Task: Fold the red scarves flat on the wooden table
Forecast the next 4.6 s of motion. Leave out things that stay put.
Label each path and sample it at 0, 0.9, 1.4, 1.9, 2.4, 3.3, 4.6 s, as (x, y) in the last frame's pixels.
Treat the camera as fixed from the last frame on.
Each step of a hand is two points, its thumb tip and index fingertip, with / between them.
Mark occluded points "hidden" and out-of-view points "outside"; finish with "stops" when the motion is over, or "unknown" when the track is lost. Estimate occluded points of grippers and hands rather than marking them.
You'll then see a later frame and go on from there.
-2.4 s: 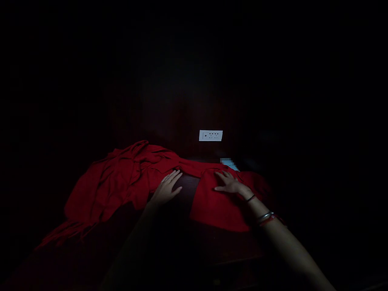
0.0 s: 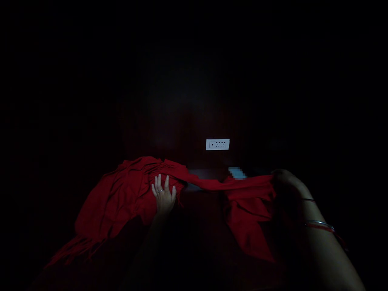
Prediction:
red fringed scarf: (249, 204) (251, 204) (250, 206) (241, 212) (232, 198) (216, 200) (205, 202)
left hand: (173, 187)/(167, 177) (173, 187)/(165, 177) (177, 187)/(172, 176) (189, 191)/(188, 180) (195, 193)/(195, 185) (170, 189)/(172, 182) (170, 184)/(171, 183)
right hand: (274, 178)/(265, 175) (198, 194)/(195, 185) (261, 165)/(263, 162) (228, 179)/(226, 180) (200, 182)/(197, 181) (214, 182)/(213, 183) (197, 184)/(196, 185)

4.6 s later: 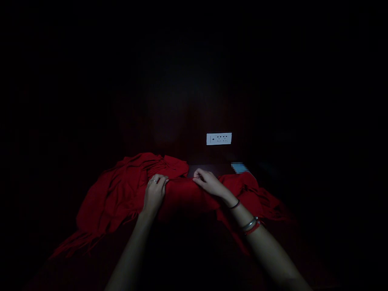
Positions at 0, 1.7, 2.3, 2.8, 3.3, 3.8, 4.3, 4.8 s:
red fringed scarf: (203, 199) (171, 180) (203, 189) (149, 159) (181, 190) (185, 177) (133, 170) (106, 196)
left hand: (167, 180)/(168, 179) (78, 160)/(81, 161) (205, 164)/(207, 158) (48, 106)/(47, 101) unknown
right hand: (194, 180)/(193, 181) (259, 151)/(258, 153) (233, 143)/(231, 144) (249, 148)/(248, 146) (233, 127)/(229, 126) (251, 150)/(249, 149) (258, 162)/(256, 162) (222, 177)/(217, 168)

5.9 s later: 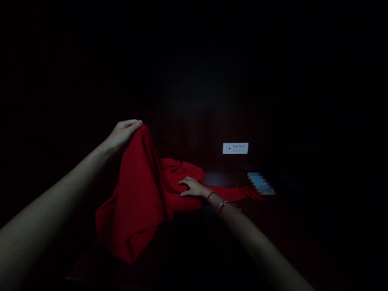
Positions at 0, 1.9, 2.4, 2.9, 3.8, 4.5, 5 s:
red fringed scarf: (141, 194) (185, 186) (181, 207) (182, 214) (170, 203) (178, 213) (170, 208)
left hand: (143, 123)/(145, 127) (152, 205)/(157, 205) unknown
right hand: (180, 198)/(178, 185) (288, 190)/(289, 194) (322, 246)/(318, 250) (301, 213)/(298, 216) (288, 200)/(285, 201) (266, 185)/(263, 180) (275, 204)/(274, 206)

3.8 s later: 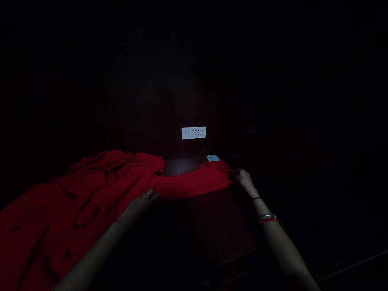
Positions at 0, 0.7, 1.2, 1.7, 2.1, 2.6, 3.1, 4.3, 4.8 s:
red fringed scarf: (118, 204) (127, 213) (119, 209) (124, 206) (124, 204) (119, 207) (138, 206) (132, 205) (119, 199)
left hand: (142, 203)/(158, 194) (123, 204)/(136, 196) unknown
right hand: (235, 174)/(234, 175) (219, 165)/(217, 161) (225, 180)/(225, 182) (239, 132)/(238, 136) (230, 151)/(227, 146) (216, 188)/(211, 187) (223, 179)/(221, 182) (237, 162)/(235, 164) (239, 162)/(237, 162)

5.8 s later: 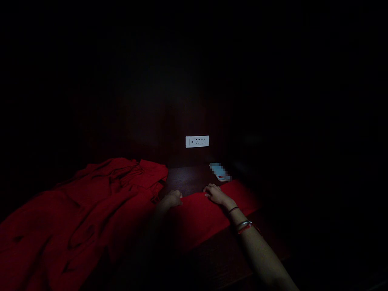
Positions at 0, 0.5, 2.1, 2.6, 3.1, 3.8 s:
right hand: (206, 195)/(204, 193) (202, 196)/(198, 191) (205, 191)/(205, 192) (206, 188)/(205, 189) (206, 190)/(205, 191) (210, 185)/(209, 187)

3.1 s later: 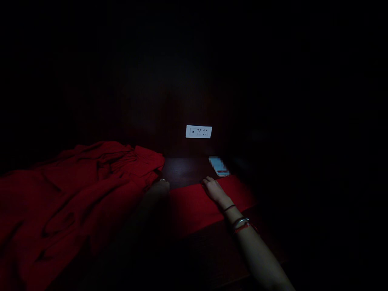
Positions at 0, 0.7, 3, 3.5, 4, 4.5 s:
red fringed scarf: (121, 210) (120, 207) (122, 199) (141, 199) (145, 199) (132, 202)
right hand: (204, 184)/(202, 184) (208, 179)/(207, 182) (228, 175)/(228, 176) (257, 152)/(255, 154) (253, 166)/(253, 169) (223, 177)/(221, 174)

